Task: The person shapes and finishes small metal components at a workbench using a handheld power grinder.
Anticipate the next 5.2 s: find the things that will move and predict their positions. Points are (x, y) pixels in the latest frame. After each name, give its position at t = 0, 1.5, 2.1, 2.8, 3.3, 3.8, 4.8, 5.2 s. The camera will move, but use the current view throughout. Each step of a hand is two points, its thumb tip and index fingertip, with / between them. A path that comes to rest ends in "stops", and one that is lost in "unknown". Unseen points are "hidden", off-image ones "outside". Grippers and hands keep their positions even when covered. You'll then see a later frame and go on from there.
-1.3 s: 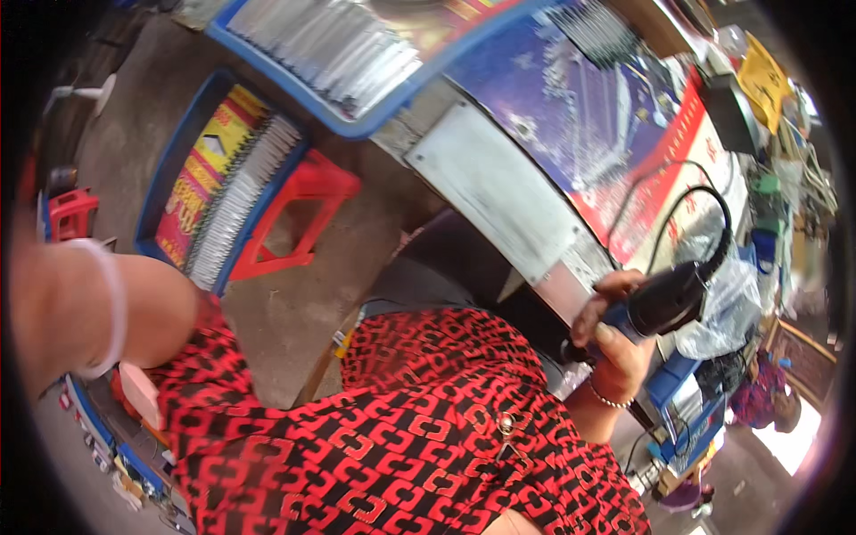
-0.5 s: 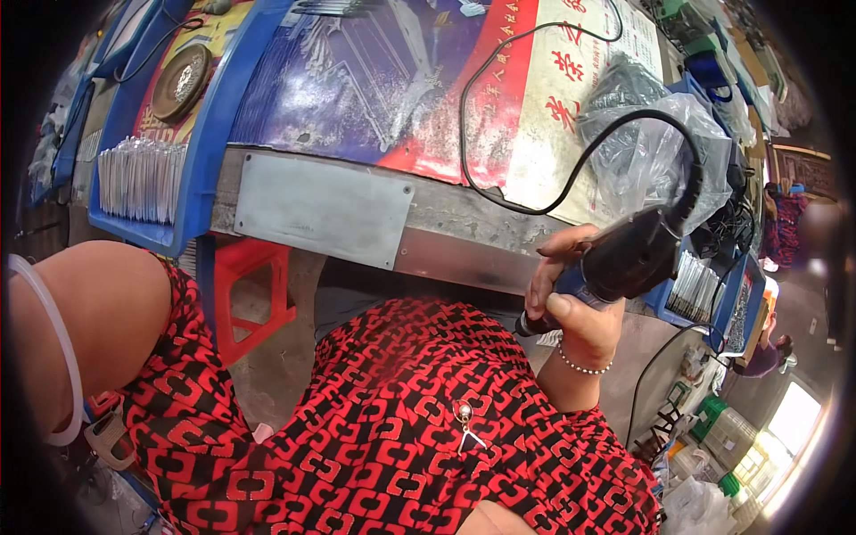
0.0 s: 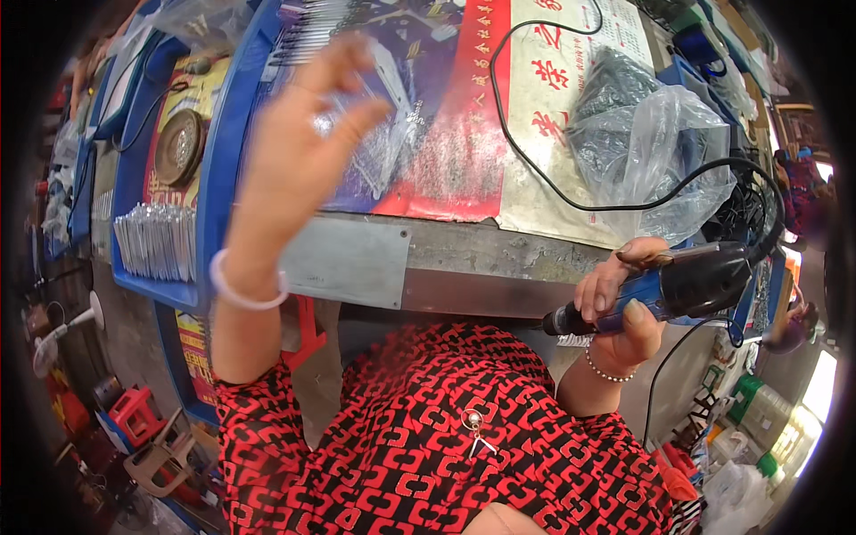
blue and black corded power grinder: (662, 290) (643, 289) (644, 285) (636, 287) (635, 292) (686, 311) (642, 216) (657, 295)
slim metal component with dark tip: hidden (302, 61) (302, 61) (302, 61) (305, 54) (329, 130) (430, 262) (455, 241)
left hand: (359, 106)/(353, 43) (472, 250)/(480, 190) (375, 195)/(369, 162) (345, 103)/(334, 65) (336, 81)/(336, 60) (349, 142)/(340, 124) (429, 257)/(442, 251) (462, 224)/(478, 230)
right hand: (627, 307)/(626, 244) (601, 307)/(604, 252) (596, 305)/(599, 251) (585, 308)/(594, 255) (583, 311)/(593, 257) (654, 309)/(675, 233) (605, 187)/(638, 130) (646, 333)/(693, 204)

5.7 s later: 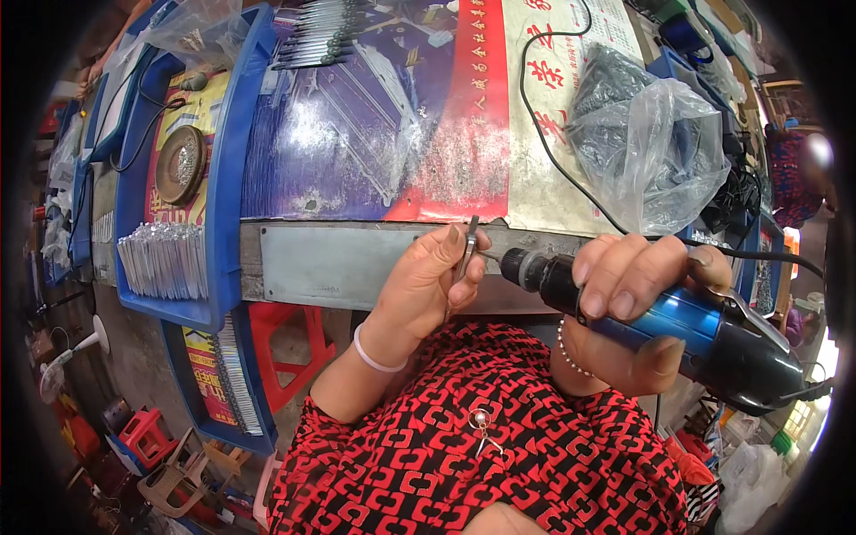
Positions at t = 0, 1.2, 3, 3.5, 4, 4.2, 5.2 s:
blue and black corded power grinder: (669, 317) (657, 390) (649, 400) (630, 360) (663, 412) (659, 412) (647, 422)
slim metal component with dark tip: (467, 253) (474, 279) (483, 279) (486, 289) (472, 275) (470, 277) (476, 291)
left hand: (448, 226)/(481, 243) (453, 251)/(486, 268) (458, 239)/(492, 250) (458, 249)/(490, 255) (436, 249)/(464, 245) (433, 256)/(468, 258) (445, 274)/(472, 286)
right hand: (674, 377)/(717, 248) (640, 450)/(714, 345) (623, 451)/(690, 377) (607, 410)/(666, 317) (646, 476)/(724, 394) (636, 476)/(714, 398) (629, 488)/(707, 414)

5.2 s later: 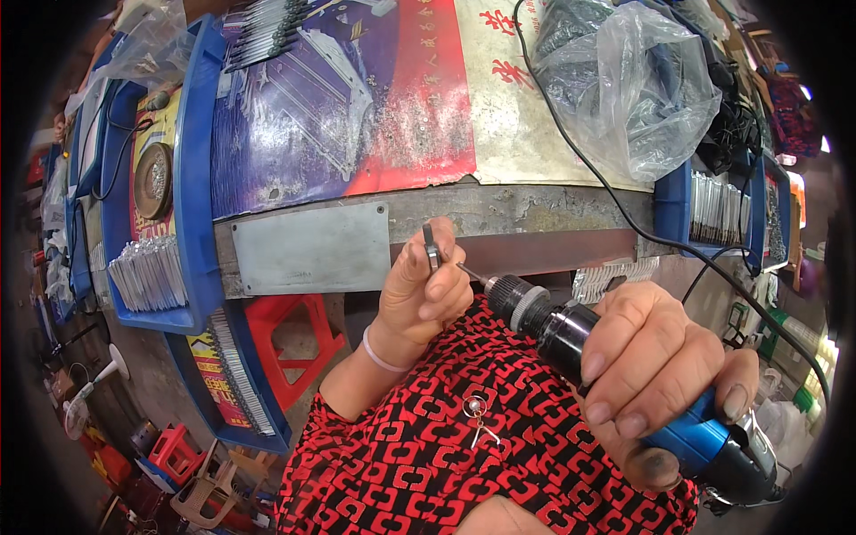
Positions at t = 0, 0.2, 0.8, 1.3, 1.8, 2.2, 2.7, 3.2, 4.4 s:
blue and black corded power grinder: (655, 408) (647, 410) (637, 422) (658, 429) (656, 409) (650, 417) (620, 448) (581, 466) (629, 415)
slim metal component with dark tip: (433, 255) (439, 266) (446, 265) (449, 262) (468, 280) (460, 275) (462, 272) (461, 265) (407, 290)
left hand: (404, 242)/(439, 253) (414, 251)/(442, 258) (419, 243)/(463, 262) (423, 238)/(465, 254) (456, 266)/(483, 283) (439, 252)/(476, 276) (438, 247)/(478, 268) (432, 243)/(478, 261) (381, 284)/(420, 295)
right hand: (632, 497)/(738, 394) (622, 492)/(731, 392) (596, 493)/(701, 406) (618, 504)/(720, 410) (624, 475)/(709, 361) (619, 489)/(711, 392) (577, 504)/(680, 432) (563, 501)/(602, 480) (592, 461)/(662, 399)

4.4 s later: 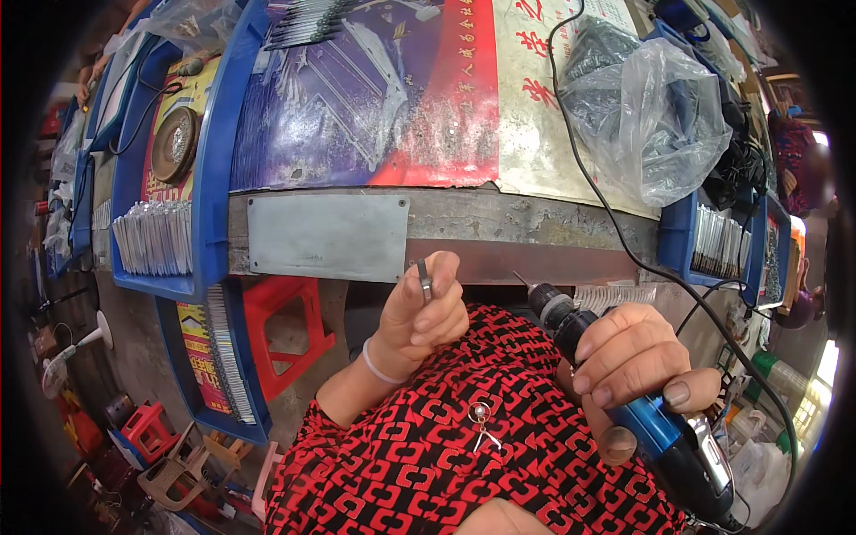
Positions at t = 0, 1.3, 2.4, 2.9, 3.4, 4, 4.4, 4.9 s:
blue and black corded power grinder: (642, 411) (584, 356) (481, 261) (537, 253) (500, 367) (464, 375) (450, 370) (477, 367)
slim metal component with dark tip: (425, 284) (436, 291) (447, 290) (450, 289) (450, 289) (452, 289) (457, 290) (450, 286)
left hand: (400, 274)/(436, 291) (440, 296)/(445, 294) (437, 289)/(458, 306) (453, 296)/(470, 301) (456, 295)/(469, 307) (458, 294)/(464, 319) (461, 299)/(467, 324) (460, 292)/(463, 318)
right hand: (603, 458)/(674, 394) (525, 378)/(561, 308) (457, 293)/(467, 260) (485, 290)/(494, 242) (485, 428)/(509, 344) (461, 396)/(464, 367) (437, 390)/(447, 355) (462, 427)/(473, 346)

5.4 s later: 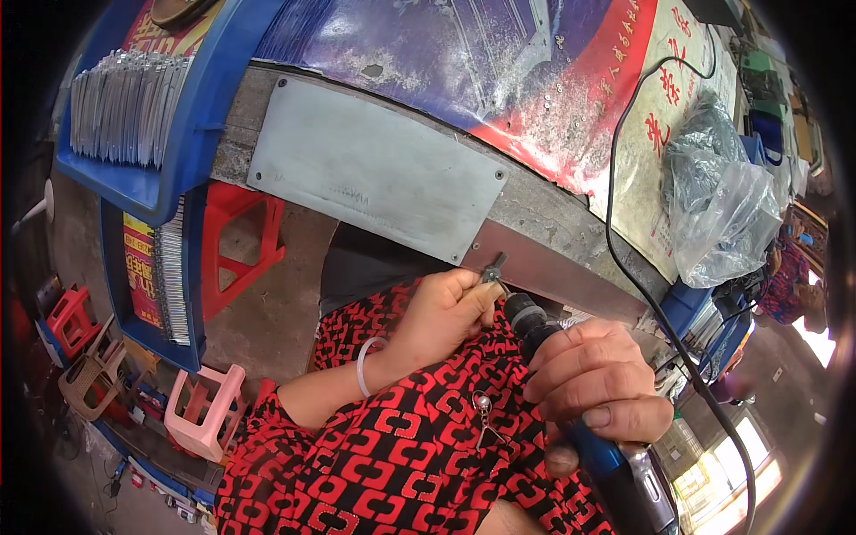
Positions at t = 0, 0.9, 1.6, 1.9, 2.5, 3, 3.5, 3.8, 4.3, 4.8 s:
blue and black corded power grinder: (593, 431) (653, 401) (604, 280) (608, 278) (606, 274) (638, 323) (636, 326) (636, 324) (668, 338) (695, 361)
slim metal component with dark tip: (490, 274) (493, 277) (520, 311) (523, 313) (512, 307) (198, 259) (160, 185) (168, 171) hidden hidden
left hand: (497, 285)/(491, 314) (490, 285)/(496, 296) (511, 308)/(512, 316) (516, 311)/(516, 319) (503, 315)/(521, 288) (191, 250)/(192, 236) (162, 177)/(164, 176) (176, 170)/(172, 172) (127, 224)/(128, 216) (460, 77)/(467, 64)
right hand: (544, 468)/(602, 419) (582, 403)/(650, 339) (562, 319)/(546, 265) (566, 311)/(555, 270) (571, 303)/(553, 260) (598, 353)/(594, 271) (586, 347)/(594, 269) (583, 347)/(594, 268) (628, 357)/(641, 279) (667, 371)/(678, 307)

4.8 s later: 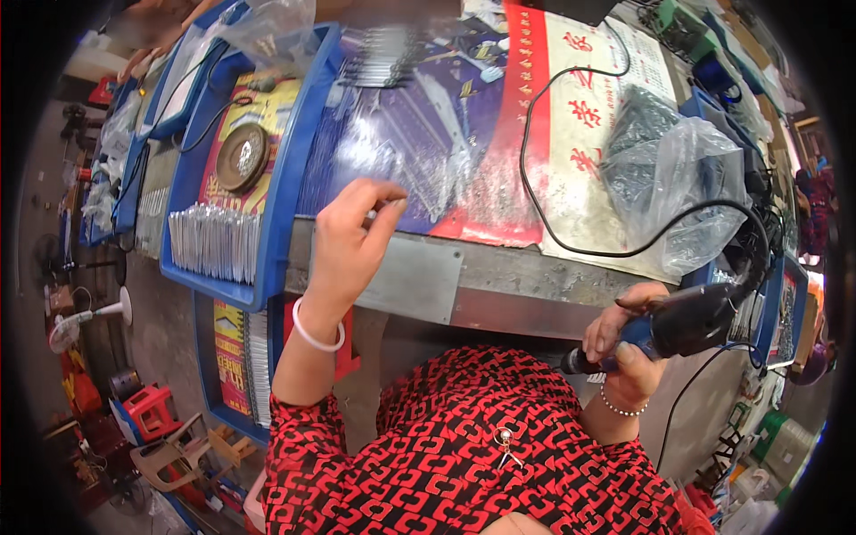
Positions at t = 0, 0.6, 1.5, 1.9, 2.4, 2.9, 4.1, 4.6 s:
blue and black corded power grinder: (662, 330) (675, 330) (688, 292) (631, 205) (628, 204) (654, 255) (659, 340) (658, 376)
slim metal component with dark tip: (370, 83) (372, 85) (427, 221) (451, 284) (462, 256) (478, 245) (469, 274) (480, 288)
left hand: (399, 205)/(400, 195) (395, 111)/(386, 83) (435, 225)/(430, 212) (451, 291)/(457, 281) (467, 247)/(479, 245) (480, 220)/(491, 237) (454, 240)/(476, 251) (463, 255)/(493, 272)
right hand: (621, 348)/(629, 292) (633, 345)/(644, 297) (654, 276)/(691, 226) (585, 174)/(621, 140) (580, 171)/(615, 135) (640, 269)/(681, 180) (663, 412)/(731, 273) (642, 442)/(717, 319)

